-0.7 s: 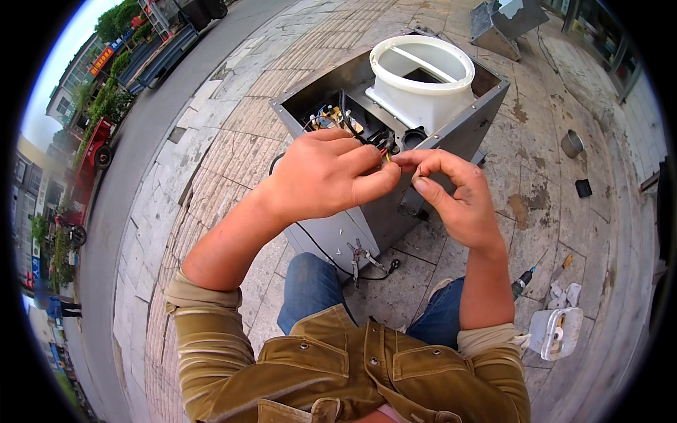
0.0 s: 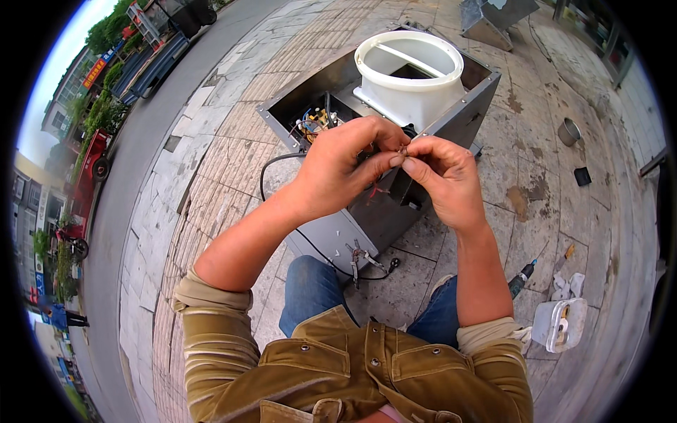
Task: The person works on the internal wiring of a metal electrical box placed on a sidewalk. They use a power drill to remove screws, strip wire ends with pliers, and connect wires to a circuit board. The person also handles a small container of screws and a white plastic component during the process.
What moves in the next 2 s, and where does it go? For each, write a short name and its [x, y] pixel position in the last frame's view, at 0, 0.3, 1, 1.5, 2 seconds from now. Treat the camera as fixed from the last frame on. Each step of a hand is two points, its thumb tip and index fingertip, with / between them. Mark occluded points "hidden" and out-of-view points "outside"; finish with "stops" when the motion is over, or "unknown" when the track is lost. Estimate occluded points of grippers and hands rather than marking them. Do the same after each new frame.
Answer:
black power cord with colored wire ends: [383, 176] [391, 166] [374, 185] [378, 186] [383, 191]
left hand: [396, 162]/[394, 144] [389, 188]/[390, 166] [387, 168]/[397, 156] [387, 172]/[397, 163] [381, 175]/[390, 164]
right hand: [401, 159]/[400, 155] [411, 150]/[409, 150] [403, 166]/[398, 157] [401, 179]/[396, 175] [399, 180]/[395, 175]

